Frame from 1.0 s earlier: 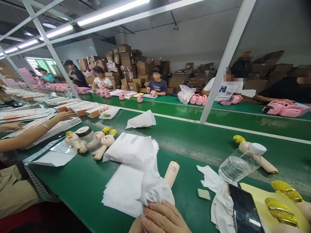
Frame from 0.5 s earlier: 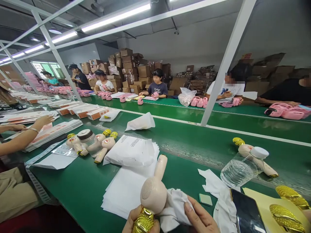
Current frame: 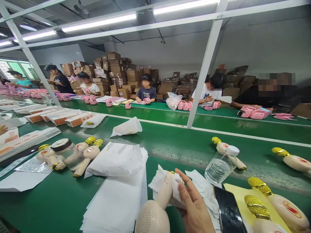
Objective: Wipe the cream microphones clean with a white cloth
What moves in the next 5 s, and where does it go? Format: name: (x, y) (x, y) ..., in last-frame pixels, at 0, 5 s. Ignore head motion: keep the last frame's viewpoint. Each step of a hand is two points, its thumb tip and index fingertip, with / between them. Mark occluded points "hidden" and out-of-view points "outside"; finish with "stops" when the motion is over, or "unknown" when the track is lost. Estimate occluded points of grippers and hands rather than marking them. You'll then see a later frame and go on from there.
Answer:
cream microphone with gold head: (225, 150) (234, 134)
right hand: (179, 184)/(175, 173) (287, 155)/(269, 146)

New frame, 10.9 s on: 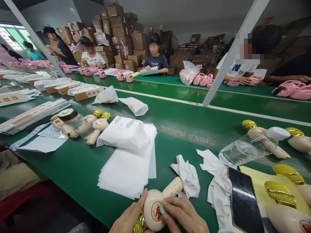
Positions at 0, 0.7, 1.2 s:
small pale green eraser: (162, 208) (160, 197) (165, 204)
right hand: (168, 212)/(164, 205) (169, 207)/(164, 201) (169, 206)/(164, 201)

